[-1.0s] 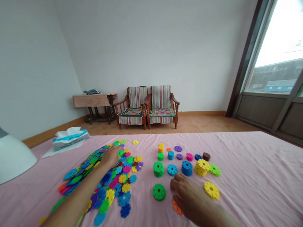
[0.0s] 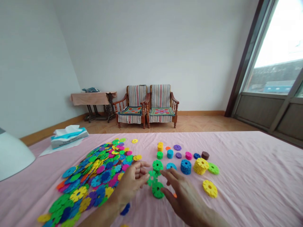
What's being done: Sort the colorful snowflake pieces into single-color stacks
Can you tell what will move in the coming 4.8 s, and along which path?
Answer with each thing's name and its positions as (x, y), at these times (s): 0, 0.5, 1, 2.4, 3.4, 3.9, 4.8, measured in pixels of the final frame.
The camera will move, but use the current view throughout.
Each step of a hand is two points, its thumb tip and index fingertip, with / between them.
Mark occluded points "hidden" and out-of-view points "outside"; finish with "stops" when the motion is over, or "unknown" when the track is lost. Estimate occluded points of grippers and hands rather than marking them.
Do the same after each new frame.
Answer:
green snowflake pieces: (153, 177) (160, 187) stops
left hand: (151, 175)/(150, 167) (158, 181)/(155, 174) (148, 175)/(147, 172) (137, 170)/(142, 168) (103, 156)/(103, 159) (101, 161)/(109, 157) (101, 165)/(103, 161)
right hand: (165, 188)/(159, 174) (161, 197)/(155, 185) (157, 197)/(152, 185) (164, 185)/(162, 180) (166, 186)/(162, 184) (166, 186)/(162, 184) (166, 186)/(162, 187)

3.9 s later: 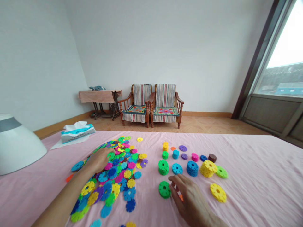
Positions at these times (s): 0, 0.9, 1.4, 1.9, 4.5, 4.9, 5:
pile of colorful snowflake pieces: (108, 175) (108, 175) (108, 175) (108, 175) (107, 172) (110, 166) (110, 163)
green snowflake pieces: (111, 155) (110, 156) (114, 155) (148, 187) stops
green snowflake piece: hidden hidden (106, 164) (139, 199) (146, 202) stops
left hand: (107, 157)/(115, 153) (108, 161)/(110, 157) (114, 158)/(110, 155) (144, 191)/(143, 185) (127, 152)/(126, 141) (140, 163)/(143, 151) (136, 171)/(141, 158)

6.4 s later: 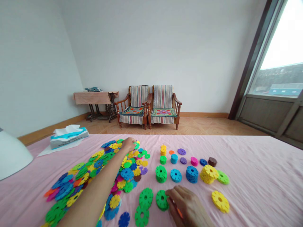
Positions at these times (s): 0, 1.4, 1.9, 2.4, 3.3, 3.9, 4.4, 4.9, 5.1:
green snowflake pieces: (136, 146) (119, 140) (117, 144) (133, 183) outside stops
green snowflake piece: hidden hidden hidden hidden (129, 162) (131, 168) outside stops
left hand: (138, 140)/(136, 137) (123, 136)/(124, 134) (117, 138)/(118, 137) (139, 185)/(139, 178) (131, 166)/(136, 159) (131, 167)/(130, 165) (137, 189)/(141, 190) (134, 158)/(134, 154) (133, 159)/(134, 154)

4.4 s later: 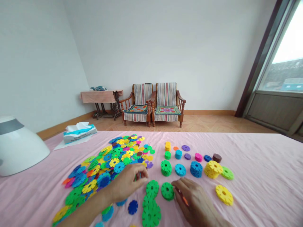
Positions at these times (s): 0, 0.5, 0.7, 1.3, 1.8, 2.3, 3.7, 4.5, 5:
green snowflake piece: hidden (136, 154) (136, 154) (136, 153) (149, 195) (150, 205) stops
left hand: (144, 181)/(148, 181) (140, 153)/(140, 149) (139, 154)/(139, 150) (139, 150)/(139, 148) (148, 191)/(150, 187) (126, 155)/(128, 156) (122, 144)/(121, 142) (126, 148)/(125, 145) (125, 141)/(124, 140)

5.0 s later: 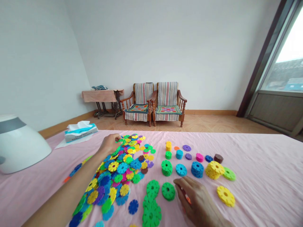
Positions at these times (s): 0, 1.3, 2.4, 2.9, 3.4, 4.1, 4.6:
green snowflake piece: (120, 141) (163, 218) stops
green snowflake pieces: hidden hidden (119, 152) (123, 154) (128, 156) (153, 216) (154, 220)
left hand: (126, 141)/(125, 139) (125, 158)/(127, 159) (120, 148)/(123, 149) (134, 159)/(132, 157) (132, 155)/(125, 155) (156, 219)/(157, 212) (124, 164)/(127, 158)

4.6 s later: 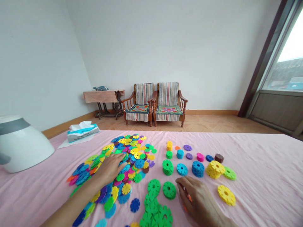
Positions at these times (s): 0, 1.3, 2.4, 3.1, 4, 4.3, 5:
green snowflake piece: hidden (155, 208) (161, 217) (161, 217) (161, 217) (161, 217) hidden
green snowflake piece: hidden hidden hidden hidden (139, 151) (135, 150) (160, 215)
left hand: (126, 163)/(128, 157) (151, 205)/(156, 204) (128, 157)/(124, 149) (147, 163)/(148, 152) (143, 150)/(142, 148) (138, 150)/(139, 149) (155, 221)/(165, 211)

